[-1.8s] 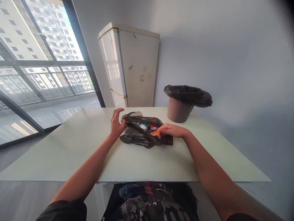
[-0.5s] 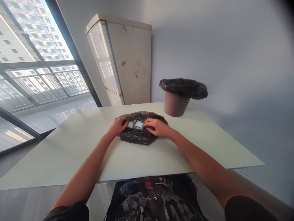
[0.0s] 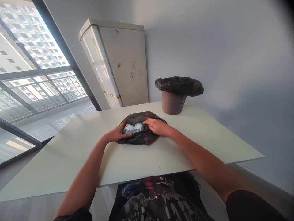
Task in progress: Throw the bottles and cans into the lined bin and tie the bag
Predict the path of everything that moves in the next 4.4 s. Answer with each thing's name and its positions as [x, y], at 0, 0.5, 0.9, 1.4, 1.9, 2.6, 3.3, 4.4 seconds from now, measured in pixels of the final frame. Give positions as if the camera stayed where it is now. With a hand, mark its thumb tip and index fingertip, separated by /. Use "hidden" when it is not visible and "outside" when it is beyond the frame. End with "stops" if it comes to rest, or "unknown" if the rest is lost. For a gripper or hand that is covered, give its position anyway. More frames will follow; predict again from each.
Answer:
clear bottle with teal cap: [128, 129] [130, 128] [131, 128] [131, 124] [131, 113] [112, 106] [111, 110] [114, 113]
clear bottle with teal cap: [138, 128] [142, 126] [142, 127] [142, 128] [145, 123] [148, 117] [152, 108] [150, 95]
right hand: [150, 125]/[143, 125] [152, 123]/[146, 121] [151, 125]/[146, 123] [151, 128]/[140, 126] [150, 130]/[140, 128] [146, 124]/[146, 113] [172, 100]/[166, 101] [153, 114]/[150, 107]

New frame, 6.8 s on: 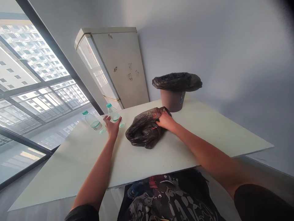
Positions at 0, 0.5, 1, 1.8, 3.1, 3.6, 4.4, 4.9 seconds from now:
black plastic bag: hidden [146, 128] [148, 128] [148, 128] [148, 128] [148, 128] [147, 134] [147, 135]
clear bottle with teal cap: [113, 114] [91, 126] [89, 128] [85, 132] stops
orange soda can: hidden [157, 115] [155, 115] [138, 126] [113, 122] stops
orange soda can: hidden hidden hidden hidden [152, 145] [148, 128] [114, 123] [113, 132]
left hand: [121, 118]/[109, 115] [100, 132]/[87, 129] unknown

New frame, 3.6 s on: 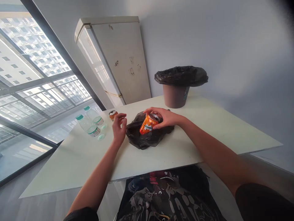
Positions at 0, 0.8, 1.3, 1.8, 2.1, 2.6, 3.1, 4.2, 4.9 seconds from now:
black plastic bag: [148, 132] [148, 130] [148, 131] [151, 128] [153, 128] [148, 125] [149, 128] [146, 119] [139, 119]
orange soda can: [149, 124] [116, 119] [115, 128] stops
right hand: [153, 129]/[144, 114] [146, 124]/[143, 118] [148, 124]/[152, 125] [153, 119]/[146, 114] [150, 119]/[145, 122] [160, 115]/[161, 114] [159, 116]/[159, 114] [161, 99]/[164, 101] [151, 119]/[147, 119]

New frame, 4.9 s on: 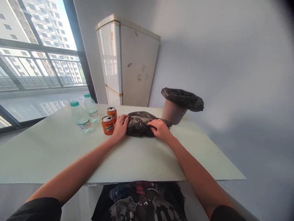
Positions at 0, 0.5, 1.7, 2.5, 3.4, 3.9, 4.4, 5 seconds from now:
black plastic bag: [142, 124] [149, 128] [148, 132] [140, 139] [148, 143] [156, 128] [141, 136] [157, 121]
left hand: [127, 118]/[129, 118] [134, 123]/[134, 125] [144, 140]/[141, 141] [148, 147]/[145, 145] [149, 143]/[144, 147] [145, 140]/[145, 124] [150, 147]/[147, 149] [147, 136]/[143, 142]
right hand: [151, 127]/[147, 126] [160, 120]/[162, 115] [141, 140]/[140, 142] [137, 142]/[137, 144] [151, 134]/[149, 139] [176, 110]/[173, 115] [151, 137]/[150, 140] [156, 123]/[149, 112]

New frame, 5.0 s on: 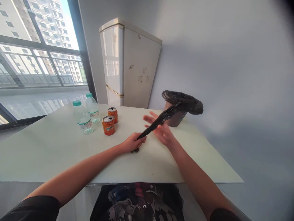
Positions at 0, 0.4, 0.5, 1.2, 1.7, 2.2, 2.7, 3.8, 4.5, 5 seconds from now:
black plastic bag: [157, 123] [161, 130] [164, 126] [148, 133] [151, 132] [151, 126] [151, 132] [153, 135] [152, 136] [144, 144]
left hand: [147, 137]/[143, 143] [150, 142]/[143, 146] [149, 139]/[143, 144] [141, 128]/[145, 148] [146, 142]/[146, 143] [146, 132]/[142, 138] [151, 146]/[148, 148] [153, 143]/[147, 147] [151, 140]/[146, 148] [153, 144]/[146, 146]
right hand: [157, 124]/[150, 114] [168, 112]/[166, 116] [161, 116]/[160, 118] [155, 124]/[151, 125] [158, 117]/[156, 121] [159, 126]/[155, 118] [151, 122]/[150, 122] [158, 117]/[154, 125] [156, 117]/[153, 127] [150, 122]/[150, 132]

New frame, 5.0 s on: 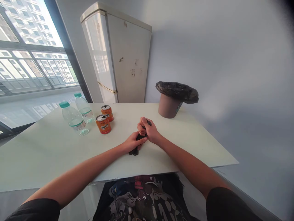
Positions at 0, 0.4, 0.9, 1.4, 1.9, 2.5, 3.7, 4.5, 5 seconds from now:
black plastic bag: [140, 139] [148, 127] [145, 121] [140, 134] [140, 129] [137, 127] [136, 131] [140, 127] [159, 119]
left hand: [149, 138]/[143, 141] [146, 134]/[141, 140] [143, 130]/[142, 135] [145, 134]/[143, 138] [142, 132]/[139, 134] [136, 123]/[134, 130] [138, 127]/[135, 131] [138, 124]/[135, 127] [139, 128]/[141, 129]
right hand: [143, 116]/[145, 127] [158, 106]/[153, 114] [141, 118]/[139, 125] [141, 126]/[139, 126] [140, 125]/[135, 118] [136, 124]/[135, 121] [138, 125]/[139, 130] [140, 127]/[139, 123] [160, 121]/[159, 120]

